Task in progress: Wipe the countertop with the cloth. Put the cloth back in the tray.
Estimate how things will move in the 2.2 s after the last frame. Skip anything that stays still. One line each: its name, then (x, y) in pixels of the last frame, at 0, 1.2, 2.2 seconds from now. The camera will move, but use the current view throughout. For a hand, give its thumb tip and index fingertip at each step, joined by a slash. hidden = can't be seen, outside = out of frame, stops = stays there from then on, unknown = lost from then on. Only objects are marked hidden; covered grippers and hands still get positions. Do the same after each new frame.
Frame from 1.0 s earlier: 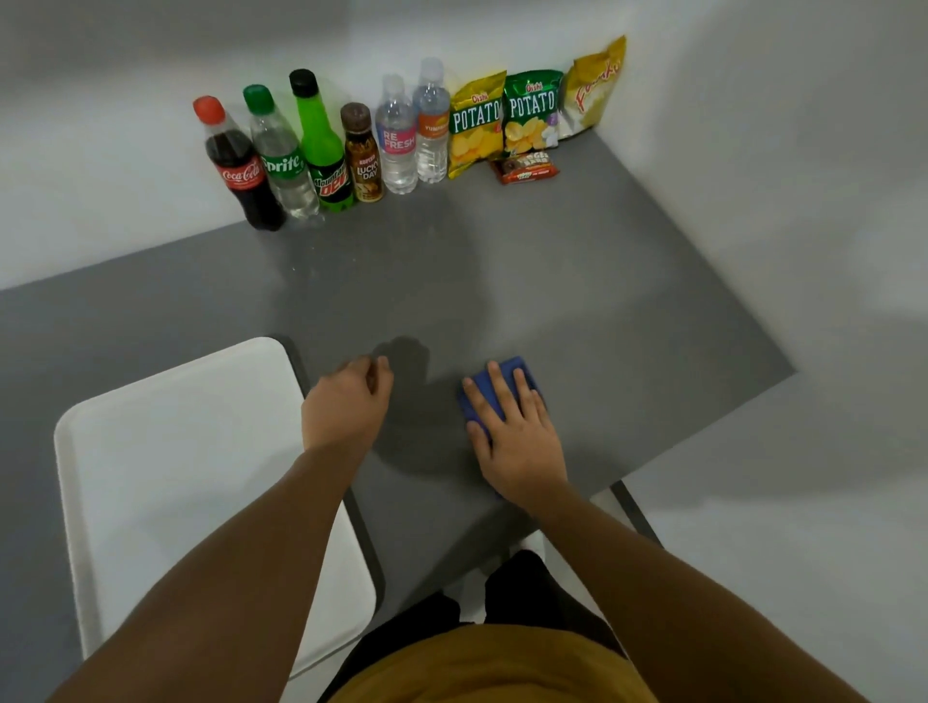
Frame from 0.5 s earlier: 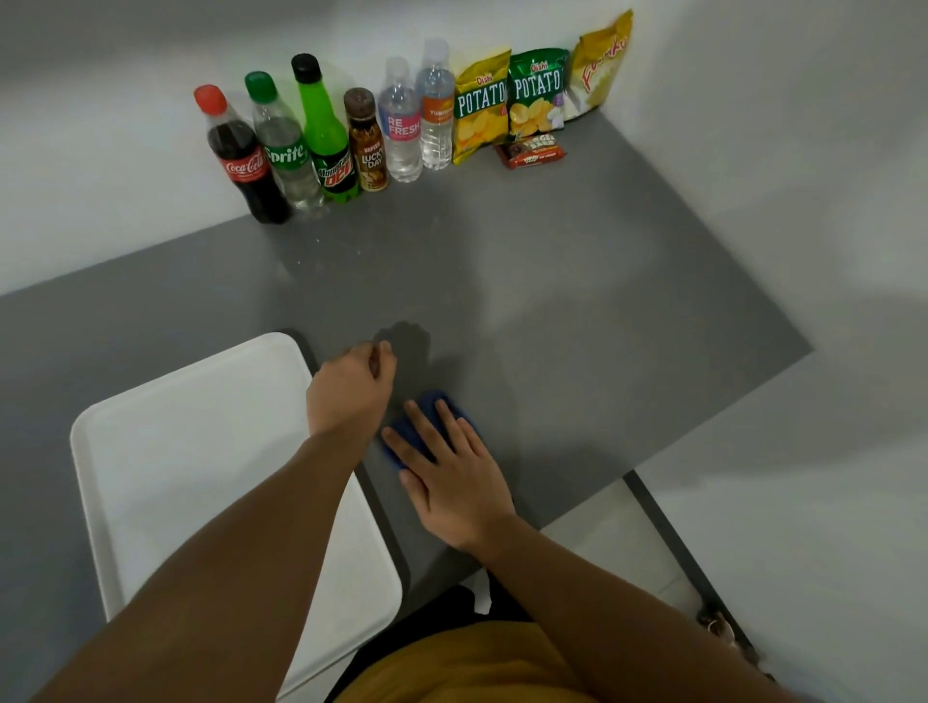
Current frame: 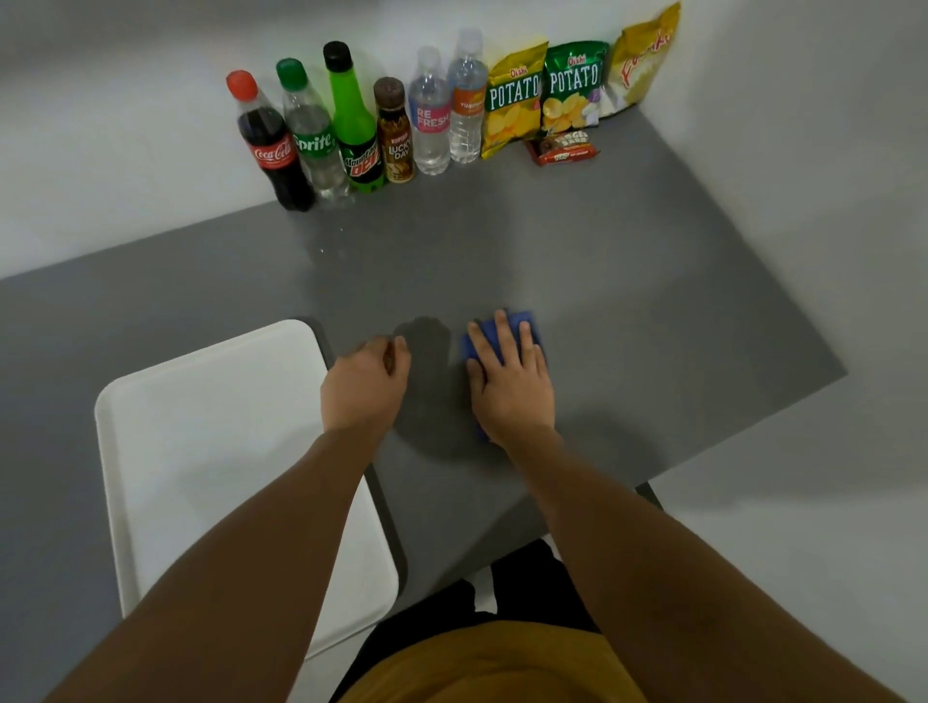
blue cloth: (502, 339) (490, 406) (300, 599)
left hand: (396, 338)/(388, 370) (427, 396)/(448, 385) (263, 576)/(257, 598)
right hand: (473, 362)/(478, 327) (512, 373)/(515, 362) (362, 536)/(366, 533)

